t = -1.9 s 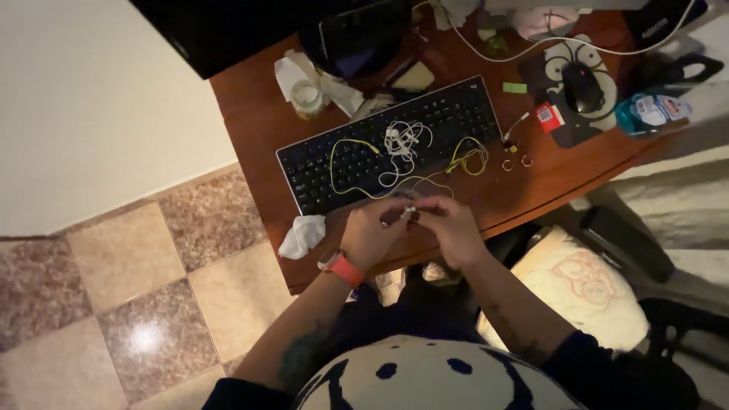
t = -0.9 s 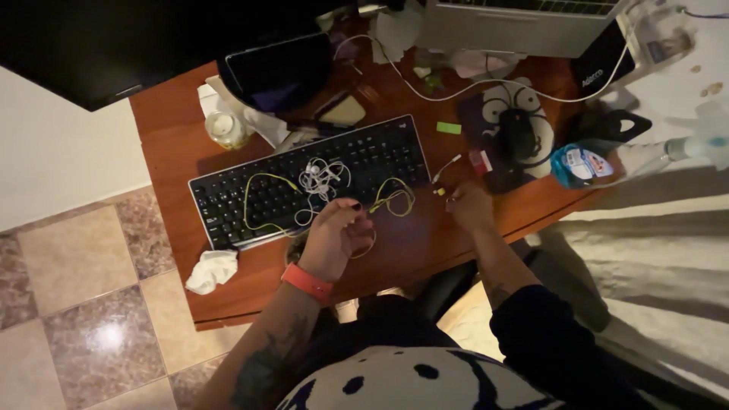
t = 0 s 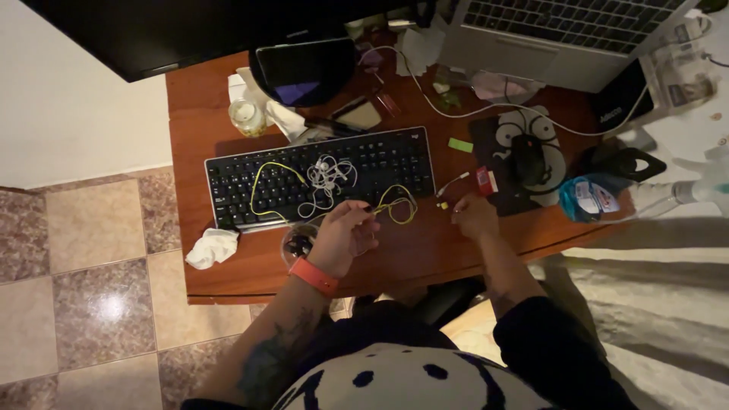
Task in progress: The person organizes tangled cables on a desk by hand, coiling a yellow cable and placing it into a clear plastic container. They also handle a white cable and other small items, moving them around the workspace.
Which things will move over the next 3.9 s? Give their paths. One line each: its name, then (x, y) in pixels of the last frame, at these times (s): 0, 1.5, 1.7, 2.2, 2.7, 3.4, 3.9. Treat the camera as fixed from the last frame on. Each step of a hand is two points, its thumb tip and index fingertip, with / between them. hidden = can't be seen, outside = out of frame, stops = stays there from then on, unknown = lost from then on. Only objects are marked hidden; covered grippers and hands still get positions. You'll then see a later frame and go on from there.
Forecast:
gold hoop earring: (458, 210) (200, 116) stops
short white adapter cable: (452, 182) (452, 182) (452, 182) (452, 182) (398, 197) (295, 225) (299, 243)
left hand: (367, 210)/(368, 207) (216, 129)/(202, 113) (211, 126)/(194, 112) (201, 210)/(191, 196) (236, 210)/(232, 196) (289, 278)/(273, 255) (283, 268)/(271, 246)
right hand: (454, 215)/(457, 211) (365, 197)/(366, 189) (368, 193)/(372, 185) (442, 198)/(442, 190) (453, 193)/(448, 181) (310, 232)/(294, 214) (339, 214)/(332, 206)

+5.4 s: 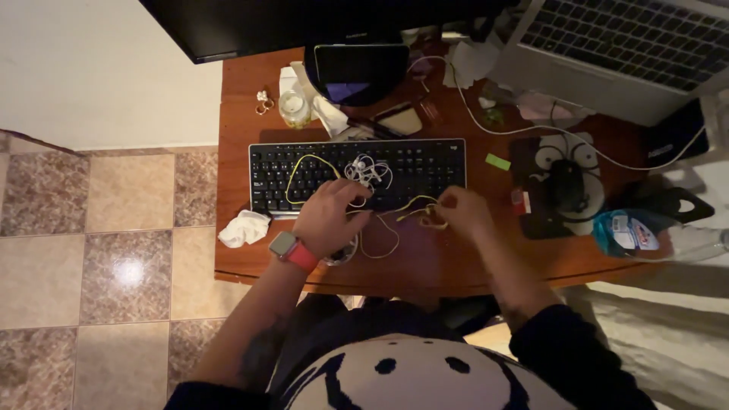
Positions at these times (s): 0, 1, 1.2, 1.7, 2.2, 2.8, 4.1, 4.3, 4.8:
yellow earphone cable: (393, 213) (401, 149) (410, 168) (404, 115) (441, 146) (433, 105) (347, 146) stops
left hand: (370, 213)/(369, 194) (368, 136)/(374, 130) (370, 126)/(371, 127) (296, 124)/(302, 125) (307, 125)/(315, 121) (299, 130)/(305, 122) (297, 116)/(306, 125) (330, 135)/(335, 141) (306, 122)/(327, 117)
right hand: (432, 211)/(438, 205) (433, 117)/(433, 95) (375, 142)/(364, 113) (451, 111)/(449, 108) (450, 121)/(444, 105) (470, 81)/(471, 83) (374, 163)/(364, 166) (362, 176)/(360, 179) (372, 153)/(366, 151)

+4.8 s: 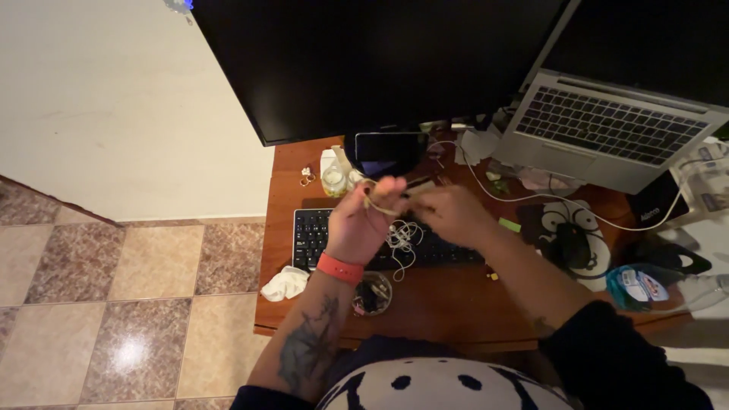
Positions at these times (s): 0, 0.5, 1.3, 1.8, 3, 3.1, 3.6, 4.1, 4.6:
yellow earphone cable: (393, 205) (411, 199) (410, 218) (370, 194) (368, 187) (368, 196) (398, 215) (391, 210) (398, 217)
left hand: (360, 185)/(378, 181) (399, 199)/(413, 205) (392, 202)/(407, 208) (349, 177)/(356, 184) (323, 171)/(338, 183) (325, 171)/(340, 182) (388, 209)/(395, 232) (374, 194)/(369, 223) (377, 199)/(376, 225)
right hand: (411, 209)/(406, 207) (422, 184)/(418, 188) (417, 191)/(410, 191) (406, 226)/(400, 225) (418, 217)/(410, 226) (407, 229)/(401, 239) (416, 205)/(406, 204) (404, 225)/(399, 212) (409, 221)/(412, 218)

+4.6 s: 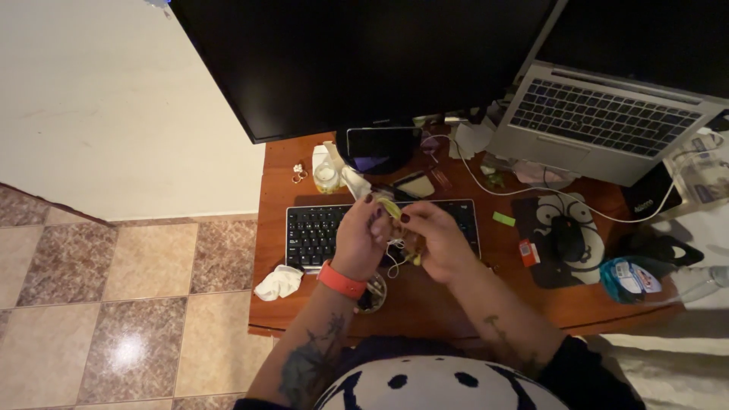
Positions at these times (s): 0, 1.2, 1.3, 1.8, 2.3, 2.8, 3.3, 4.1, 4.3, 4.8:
yellow earphone cable: (392, 213) (400, 236) (402, 248) (402, 242) (411, 232) (448, 255) (458, 270) (433, 275) (431, 270) (439, 246)
left hand: (370, 195)/(370, 221) (394, 219)/(405, 236) (397, 226)/(406, 239) (394, 215)/(392, 236) (390, 211)/(396, 237) (442, 233)/(450, 228) (452, 259)/(459, 255) (423, 266)/(421, 272) (422, 263)/(423, 266) (428, 240)/(437, 241)
right hand: (403, 217)/(406, 214) (402, 248)/(388, 225) (409, 244)/(396, 221) (406, 246)/(413, 228) (424, 234)/(430, 226) (456, 242)/(451, 240) (473, 259)/(468, 255) (462, 291)/(462, 287) (463, 291)/(465, 292) (454, 242)/(467, 240)

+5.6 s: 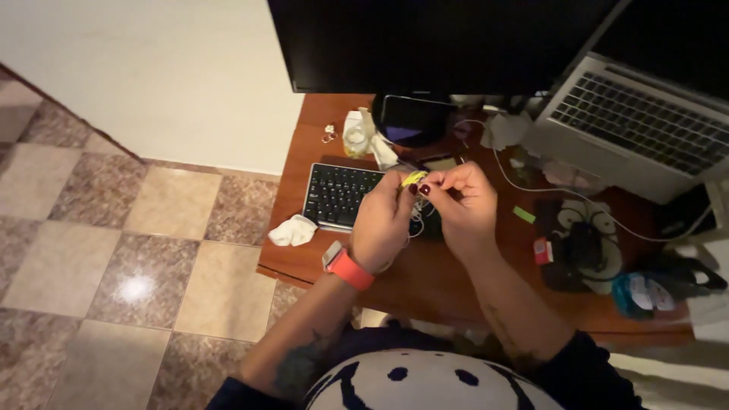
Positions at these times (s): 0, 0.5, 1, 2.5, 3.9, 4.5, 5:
yellow earphone cable: (413, 182) (375, 191) (331, 193) (321, 196) stops
thin twist tie: (424, 182) (378, 185) hidden hidden (335, 191) hidden hidden
left hand: (413, 186)/(415, 189) (372, 187)/(377, 193) (323, 182)/(328, 186) (324, 181)/(327, 183) (321, 194)/(330, 188) (314, 181)/(329, 177) (318, 181)/(327, 173)
right hand: (421, 183)/(444, 189) (373, 195)/(374, 175) (341, 183)/(334, 175) (326, 185)/(332, 172) (336, 194)/(337, 189) (333, 183)/(333, 178) (333, 190)/(335, 176)

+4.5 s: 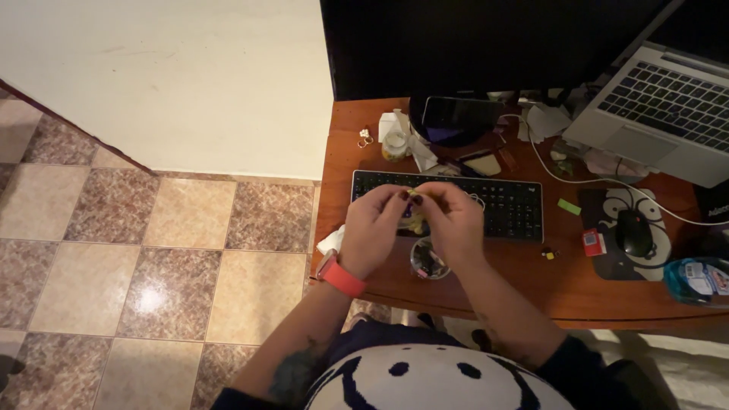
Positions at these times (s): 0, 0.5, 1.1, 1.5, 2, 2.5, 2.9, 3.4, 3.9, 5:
yellow earphone cable: (411, 213) (409, 213) (412, 216) (407, 217) (404, 221) (406, 219) (408, 218) (402, 203) (395, 210) (412, 208)
left hand: (404, 198)/(416, 192) (407, 197)/(413, 188) (411, 196)/(415, 191) (407, 195)/(413, 192) (410, 200)/(412, 196) (409, 203)/(410, 200) (409, 203)/(414, 200) (418, 202)/(408, 199) (421, 202)/(419, 197) (408, 192)/(413, 185)
right hand: (414, 196)/(413, 191) (416, 204)/(418, 189) (415, 205)/(416, 192) (413, 200)/(416, 187) (408, 208)/(412, 201) (407, 205)/(409, 197) (412, 206)/(415, 196) (424, 192)/(428, 194) (426, 190)/(427, 200) (418, 182)/(422, 187)

